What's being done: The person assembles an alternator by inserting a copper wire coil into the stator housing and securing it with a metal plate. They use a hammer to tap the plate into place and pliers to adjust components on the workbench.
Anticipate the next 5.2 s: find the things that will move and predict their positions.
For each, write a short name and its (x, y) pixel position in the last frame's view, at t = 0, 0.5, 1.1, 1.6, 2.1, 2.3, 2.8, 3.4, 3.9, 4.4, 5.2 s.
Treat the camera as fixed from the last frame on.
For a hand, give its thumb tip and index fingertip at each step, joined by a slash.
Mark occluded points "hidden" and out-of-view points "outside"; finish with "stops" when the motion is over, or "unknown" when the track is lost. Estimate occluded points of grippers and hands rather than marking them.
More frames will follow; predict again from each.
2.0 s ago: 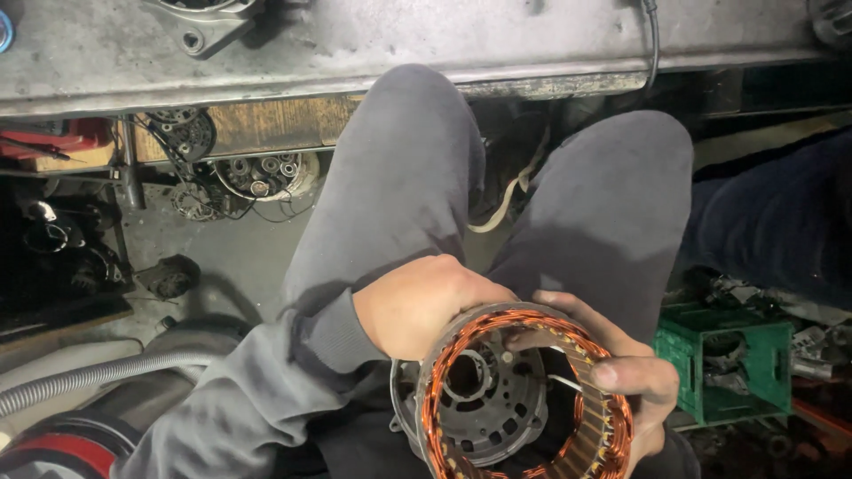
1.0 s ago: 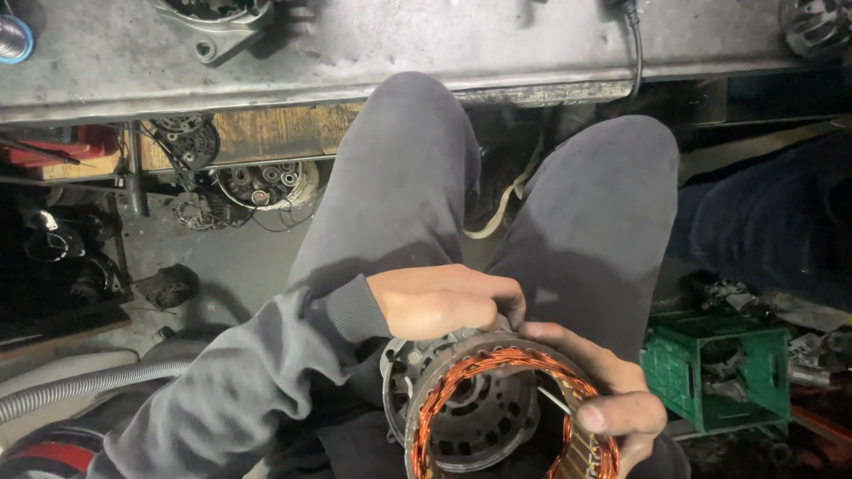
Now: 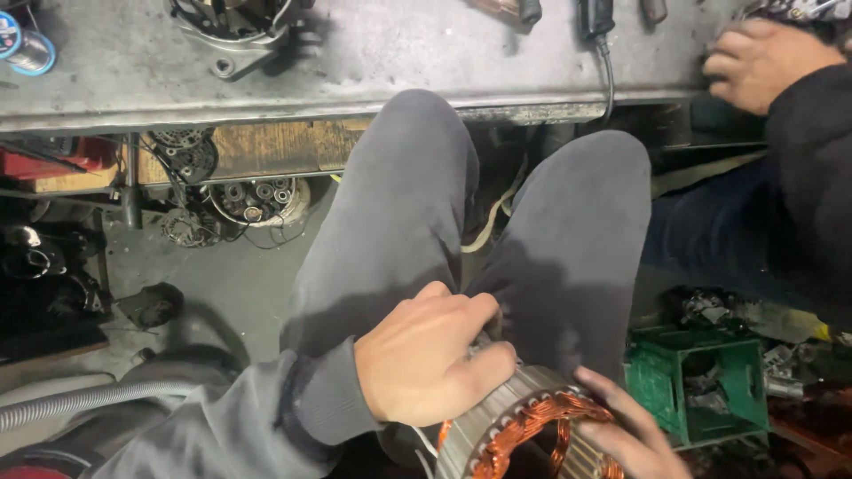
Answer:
stator ring with copper windings: (530, 439) (507, 438) (483, 425) (482, 408) (488, 405) (483, 405) (475, 397) (475, 384) (470, 385) (473, 379) (469, 387)
slotted alternator rear housing with rectifier: (446, 419) (408, 434) (401, 397) (402, 378) (404, 380) (406, 377) (389, 388) (390, 393) (376, 388) stops
left hand: (504, 359)/(479, 348) (500, 331)/(517, 318) (450, 341)/(465, 329) (352, 345)/(372, 313) (356, 387)/(377, 338) (357, 390)/(376, 337) (335, 366)/(360, 329) (374, 345)/(383, 327) (345, 366)/(355, 350) (357, 437)/(370, 419) (362, 442)/(367, 433)
right hand: (585, 445)/(574, 424) (539, 439)/(556, 402) (511, 417)/(503, 362) (478, 435)/(500, 325) (492, 439)/(505, 329) (479, 438)/(493, 327) (471, 444)/(475, 307) (482, 442)/(457, 294) (484, 441)/(455, 297) (468, 455)/(460, 295) (463, 465)/(453, 304)

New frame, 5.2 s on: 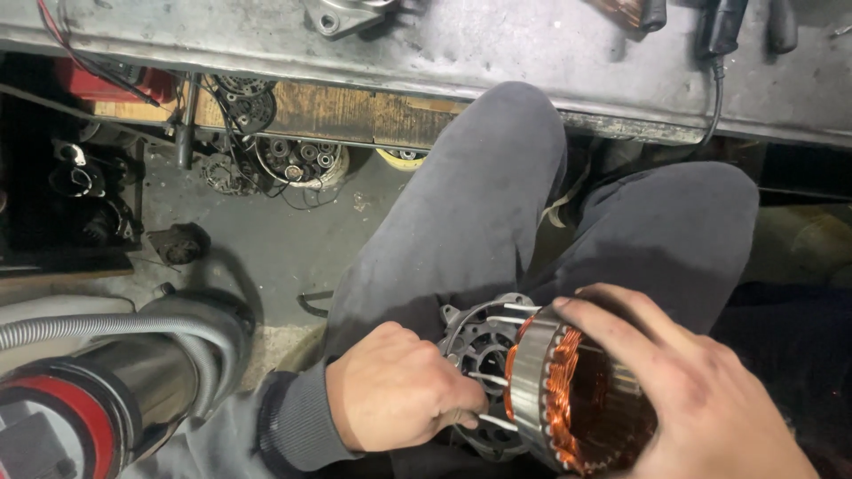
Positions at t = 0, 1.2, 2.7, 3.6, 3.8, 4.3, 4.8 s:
stator ring with copper windings: (582, 389) (592, 425) (567, 421) (595, 411) (596, 411) (654, 382) (679, 336)
slotted alternator rear housing with rectifier: (490, 370) (512, 387) (492, 427) (540, 447) (545, 457) (569, 372) (596, 317)
left hand: (461, 422)/(466, 415) (462, 459)/(520, 335) outside/(535, 358) outside/(582, 386) outside/(583, 388) (488, 300)/(520, 241) (506, 262)/(534, 244)
right hand: (569, 464)/(569, 302) (616, 428)/(605, 387) (550, 433)/(616, 325) outside/(624, 330) outside/(614, 326) (637, 447)/(653, 351) (728, 351)/(700, 295)

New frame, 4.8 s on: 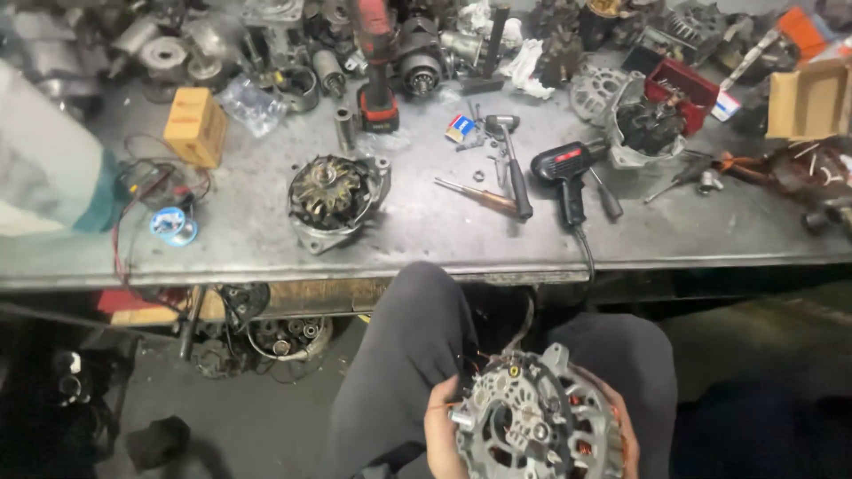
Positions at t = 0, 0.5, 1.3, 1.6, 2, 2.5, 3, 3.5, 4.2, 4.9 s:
stator ring with copper windings: (596, 426) (541, 413) (444, 390) (435, 386) (429, 386) (444, 405) (452, 411) (436, 412) (395, 412) (403, 417)
slotted alternator rear housing with rectifier: (530, 423) (513, 412) (494, 394) (477, 392) (468, 390) (475, 445) (478, 460) (477, 447) (448, 418) (455, 419)
left hand: (444, 385)/(467, 368) (438, 365)/(468, 365) (426, 378)/(459, 374) (423, 375)/(451, 381) (421, 382)/(447, 382) (389, 420)/(439, 398) (419, 425)/(453, 420) (427, 405)/(455, 402) (406, 420)/(432, 388) (419, 438)/(446, 399)
right hand: (643, 434)/(615, 390) (591, 443)/(551, 409) (517, 446)/(504, 333) (480, 455)/(469, 333) (465, 452)/(455, 334) (498, 449)/(475, 358) (550, 428)/(482, 380) (531, 381)/(495, 365) (511, 426)/(508, 359) (477, 446)/(483, 416)

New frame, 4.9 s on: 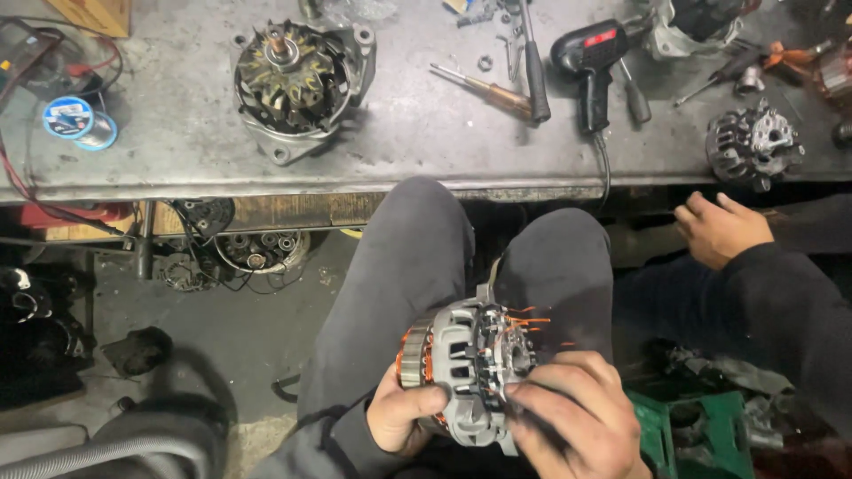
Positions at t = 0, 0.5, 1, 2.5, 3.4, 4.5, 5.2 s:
stator ring with copper windings: (419, 369) (421, 367) (423, 376) (419, 369) (426, 396) (413, 362) (544, 340)
slotted alternator rear housing with rectifier: (479, 373) (481, 374) (478, 385) (471, 387) (483, 411) (464, 401) (549, 394)
left hand: (441, 397)/(467, 347) (444, 401)/(471, 351) (438, 367)/(470, 352) (441, 396)/(463, 349) outside/(471, 424) (433, 457)/(437, 347) (502, 394)/(506, 297)
right hand: (509, 409)/(521, 381) (520, 371)/(526, 370) (542, 401)/(548, 365) (532, 429)/(512, 397) (549, 447)/(538, 414) (555, 428)/(562, 370) (612, 433)/(598, 302)

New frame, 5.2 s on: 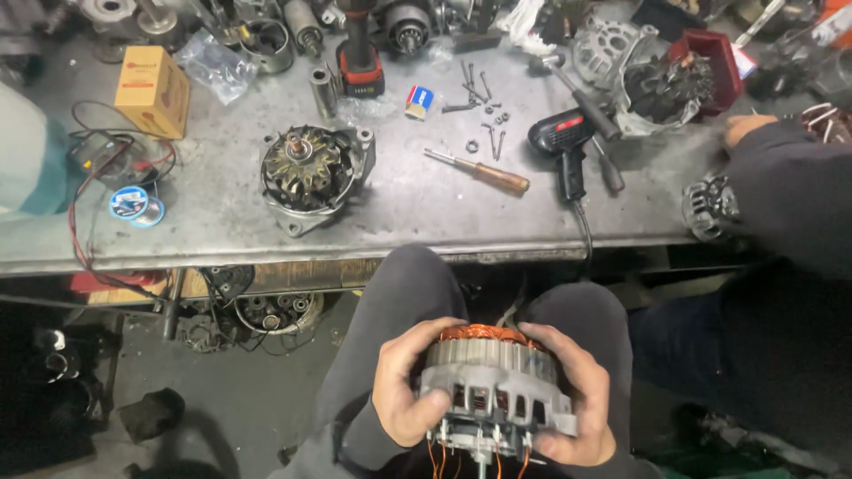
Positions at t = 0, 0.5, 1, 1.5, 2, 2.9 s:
stator ring with copper windings: (487, 355) hidden hidden hidden hidden (388, 343)
slotted alternator rear housing with rectifier: (493, 402) (512, 343) (461, 397) (421, 308) (422, 279) (410, 397)
left hand: (444, 394)/(457, 321) (500, 424)/(431, 308) (408, 416)/(393, 335) (366, 263)/(390, 248) (354, 284)/(370, 236) (350, 409)/(358, 328)
right hand: (547, 435)/(538, 325) (581, 320)/(529, 292) (542, 295)/(472, 293) (462, 274)/(443, 244) (495, 273)/(458, 256) (500, 346)/(463, 313)

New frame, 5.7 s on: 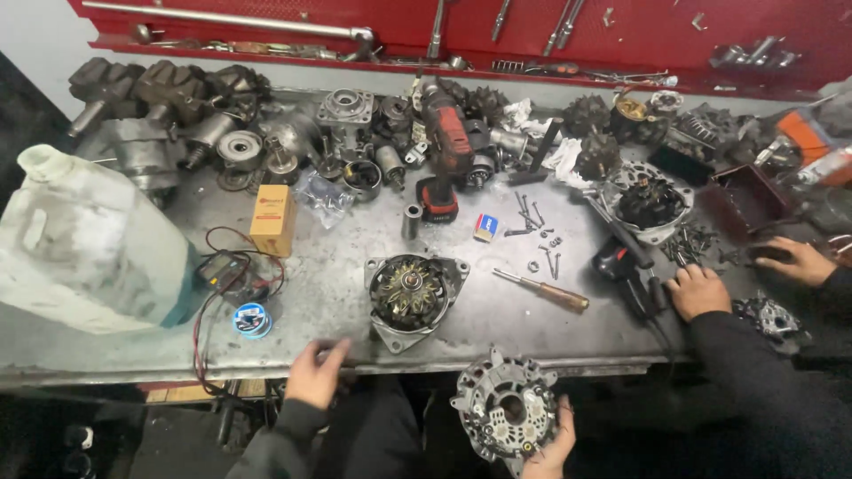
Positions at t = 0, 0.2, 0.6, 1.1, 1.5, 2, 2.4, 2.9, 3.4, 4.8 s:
stator ring with copper windings: hidden hidden hidden hidden (436, 445) outside outside hidden hidden outside
slotted alternator rear housing with rectifier: (507, 408) (500, 408) (483, 385) (449, 422) outside outside outside outside outside outside
alternator front housing with rotor: (413, 295) (402, 292) (368, 291) (334, 301) stops
left hand: (344, 345)/(338, 346) (382, 319)/(380, 311) (360, 322)/(355, 306) (397, 405)/(408, 376) outside/(402, 425) outside outside (324, 466)/(352, 431) outside/(374, 462) (314, 474)/outside
right hand: (674, 288)/(673, 286) (663, 277)/(664, 275) (655, 288)/(659, 288) (584, 375)/(559, 362) outside/(469, 439) outside outside outside/(410, 460) outside/(386, 471) outside

